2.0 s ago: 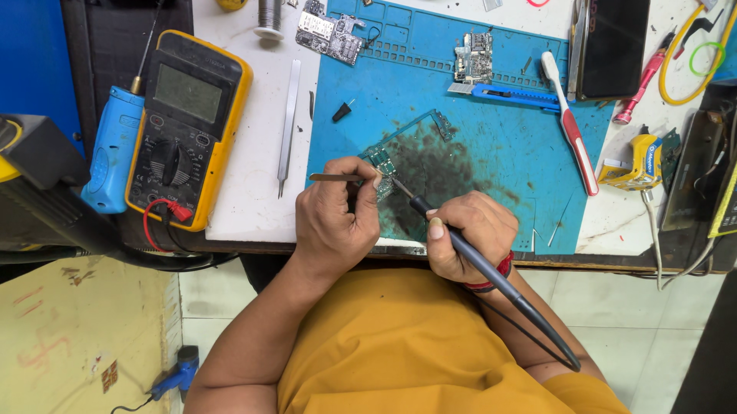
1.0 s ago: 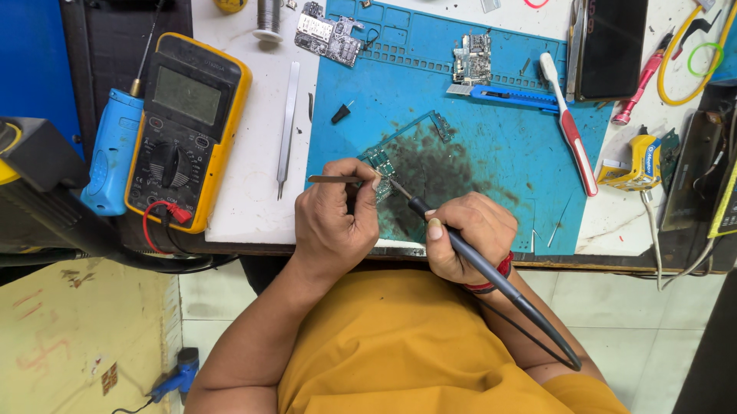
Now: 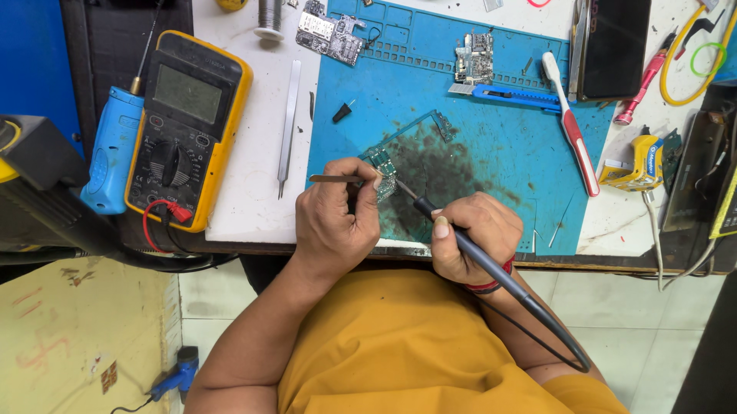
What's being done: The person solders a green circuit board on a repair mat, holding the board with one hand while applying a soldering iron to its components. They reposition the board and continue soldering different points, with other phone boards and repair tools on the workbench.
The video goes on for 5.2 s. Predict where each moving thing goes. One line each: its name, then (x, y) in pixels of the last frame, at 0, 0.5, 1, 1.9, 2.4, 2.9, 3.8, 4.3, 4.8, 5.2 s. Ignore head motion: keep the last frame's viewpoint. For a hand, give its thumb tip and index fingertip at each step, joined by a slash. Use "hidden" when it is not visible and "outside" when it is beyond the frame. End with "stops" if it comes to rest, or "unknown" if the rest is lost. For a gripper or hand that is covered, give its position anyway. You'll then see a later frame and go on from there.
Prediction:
grey-blue soldering iron: (473, 250) (474, 250) (475, 250) (474, 249) (474, 249) (474, 249) (413, 177) (424, 180) (461, 239) (456, 242)
dark metal tweezers: (346, 178) (346, 178) (346, 178) (345, 179) (345, 179) (346, 179) (320, 186) (306, 185) (320, 151) (334, 164)
left hand: (375, 178)/(367, 171) (376, 178)/(367, 172) (377, 178)/(368, 172) (376, 178)/(367, 172) (375, 178)/(366, 171) (376, 178)/(367, 172) (355, 180)/(343, 174) (349, 179)/(335, 173) (361, 161)/(349, 153) (370, 168)/(360, 162)
right hand: (440, 215)/(448, 217) (440, 214)/(447, 218) (442, 213)/(449, 217) (440, 213)/(448, 216) (441, 212)/(448, 216) (441, 212)/(448, 216) (392, 187)/(396, 140) (389, 189)/(413, 142) (428, 224)/(443, 199) (421, 215)/(431, 207)

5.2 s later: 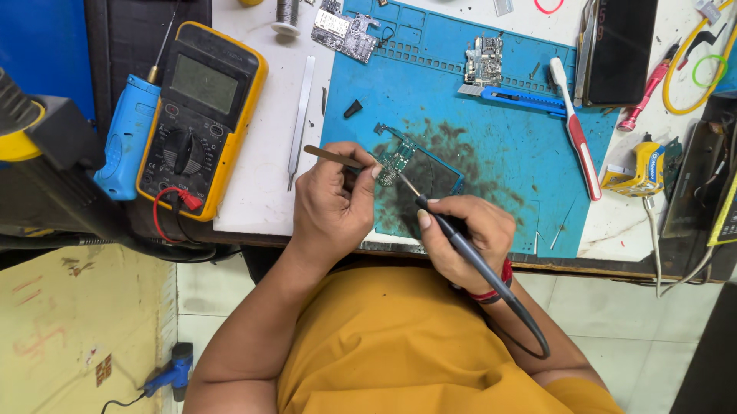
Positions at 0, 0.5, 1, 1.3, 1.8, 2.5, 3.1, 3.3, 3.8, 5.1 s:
right hand: (426, 214)/(436, 205) (422, 214)/(431, 209) (421, 215)/(431, 208) (423, 215)/(431, 209) (434, 204)/(452, 193) (425, 215)/(438, 210) (420, 211)/(433, 211) stops

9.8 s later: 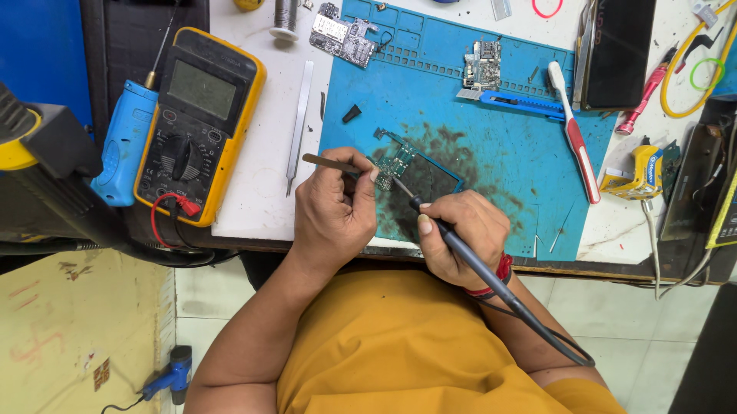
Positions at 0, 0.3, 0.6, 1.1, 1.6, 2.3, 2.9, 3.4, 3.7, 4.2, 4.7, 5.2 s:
grey-blue soldering iron: (461, 247) (468, 250) (465, 248) (465, 247) (463, 248) (462, 248) (437, 208) (456, 244) stops
right hand: (423, 212)/(432, 210) (428, 212)/(436, 212) (428, 212)/(435, 212) (428, 211)/(434, 211) (426, 211)/(434, 212) (424, 212)/(432, 213) (417, 188)/(428, 161) (426, 219)/(432, 202) (425, 221)/(432, 217) stops

